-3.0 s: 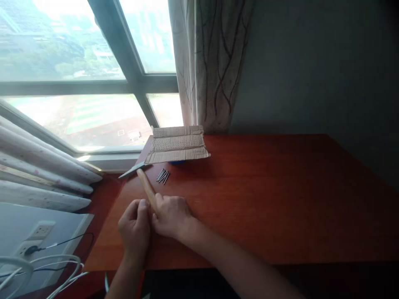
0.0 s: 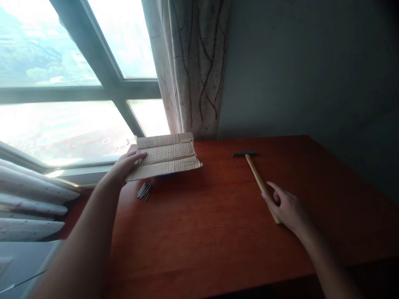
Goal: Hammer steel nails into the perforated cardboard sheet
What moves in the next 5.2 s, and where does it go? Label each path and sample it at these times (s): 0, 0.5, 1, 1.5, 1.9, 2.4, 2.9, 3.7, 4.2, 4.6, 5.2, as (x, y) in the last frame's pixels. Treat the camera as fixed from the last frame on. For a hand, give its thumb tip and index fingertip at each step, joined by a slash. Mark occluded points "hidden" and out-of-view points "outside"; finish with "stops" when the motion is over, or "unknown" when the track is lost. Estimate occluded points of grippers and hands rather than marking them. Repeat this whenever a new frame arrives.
wooden-handled hammer: (258, 179) (247, 159) stops
perforated cardboard sheet: (166, 154) (214, 188) (223, 196) (223, 200) (223, 201) (226, 200) (229, 201) (235, 200) stops
left hand: (146, 146)/(150, 155) (193, 183)/(193, 176) (194, 189)/(197, 182) (189, 189)/(192, 187) (191, 188)/(195, 189) (192, 189)/(193, 194) (193, 189)/(192, 198) (193, 189)/(195, 197) (194, 189)/(196, 196) (195, 189)/(197, 187) (201, 194)/(207, 185)
right hand: (265, 193)/(268, 183) (257, 183)/(246, 182) (251, 185)/(246, 178) (252, 186)/(247, 181) (251, 188)/(246, 182) (255, 186)/(249, 181) (258, 187)/(252, 180) (265, 189)/(259, 181) (266, 189)/(262, 183) (265, 188)/(259, 182) (264, 187)/(256, 182)

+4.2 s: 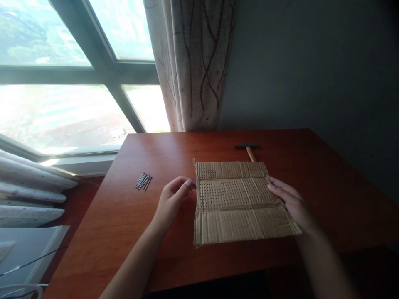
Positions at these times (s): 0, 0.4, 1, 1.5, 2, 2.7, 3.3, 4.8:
left hand: (193, 182)/(195, 189) (194, 182)/(196, 180) (200, 188)/(207, 178) (200, 188)/(207, 178) (199, 187)/(206, 177) (199, 187)/(207, 176) (199, 188)/(207, 177) (199, 185)/(204, 176)
right hand: (267, 183)/(262, 177) (265, 182)/(259, 176) (265, 181)/(256, 176) (256, 185)/(252, 171) (224, 189)/(213, 172) (218, 175)/(212, 168) (207, 165)/(207, 167) (207, 166)/(207, 168)

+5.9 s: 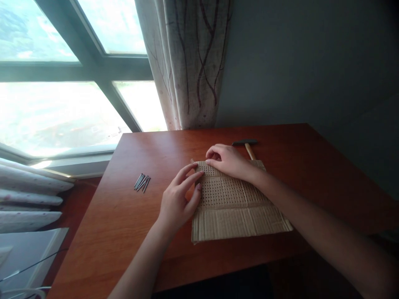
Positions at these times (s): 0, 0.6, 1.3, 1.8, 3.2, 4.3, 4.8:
bunch of steel nails: (142, 183) (142, 183) (142, 183) (146, 182) (165, 178) stops
left hand: (198, 187)/(204, 175) (199, 187)/(205, 175) (147, 183)/(144, 186) (149, 184)/(147, 182) (163, 183)/(162, 185) (173, 186)/(169, 176) (176, 188)/(170, 174)
right hand: (207, 162)/(207, 161) (222, 193)/(213, 181) stops

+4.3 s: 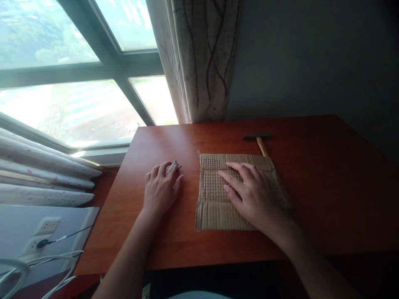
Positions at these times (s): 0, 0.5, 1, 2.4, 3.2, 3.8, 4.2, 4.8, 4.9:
single steel nail: hidden hidden hidden hidden hidden hidden (177, 171) (182, 170) (187, 164)
left hand: (181, 177)/(178, 167) (184, 179)/(179, 165) (188, 174)/(183, 164) (182, 172)/(180, 164) (183, 175)/(181, 168) (173, 174)/(174, 174) (174, 174)/(174, 176) (183, 178)/(184, 176) (191, 170)/(190, 169)

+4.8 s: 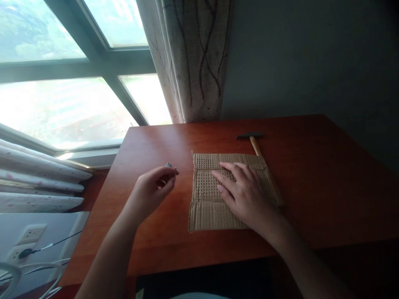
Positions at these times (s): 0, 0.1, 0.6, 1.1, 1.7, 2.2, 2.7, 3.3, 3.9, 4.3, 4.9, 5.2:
wooden-handled hammer: (258, 151) (258, 151) (258, 151) (258, 151) (258, 151) (258, 151) (257, 153) (255, 158) (228, 169) (233, 166) (231, 169) (231, 171)
single steel nail: (176, 171) (181, 165) (212, 150) (212, 151) (215, 152) (214, 153) (215, 153) (215, 152) stops
left hand: (177, 180)/(178, 178) (184, 171)/(184, 170) (211, 154)/(213, 151) (212, 154)/(212, 152) (212, 156)/(214, 153) (213, 156)/(215, 154) (213, 156)/(215, 154) (213, 157)/(216, 155) (213, 157)/(216, 155) (213, 157)/(215, 155) (212, 157)/(215, 156) (212, 161)/(216, 153)
right hand: (220, 186)/(212, 173) (220, 186)/(212, 174) (220, 186)/(213, 174) (220, 186)/(213, 174) (220, 187)/(213, 174) (271, 165)/(272, 155) unknown

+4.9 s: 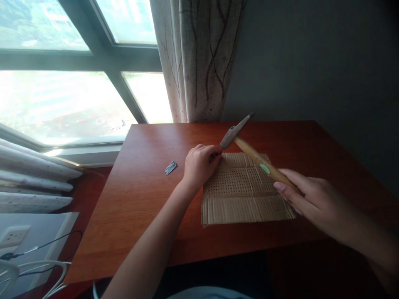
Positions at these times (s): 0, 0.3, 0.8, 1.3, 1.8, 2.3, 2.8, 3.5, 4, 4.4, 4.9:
wooden-handled hammer: (261, 161) (262, 162) (264, 162) (260, 160) (260, 159) (258, 158) (251, 165) (266, 157) (354, 170) (334, 153) (339, 157)
left hand: (218, 156)/(220, 155) (217, 159)/(221, 152) (220, 165)/(219, 148) stops
right hand: (274, 184)/(275, 192) (273, 184)/(275, 192) (274, 184)/(275, 191) (275, 185)/(273, 188) (277, 180)/(278, 187) (275, 179)/(277, 187) (272, 182)/(270, 188) (284, 183)/(283, 184) (354, 143)/(342, 165) (328, 140)/(319, 157) (323, 150)/(315, 168)

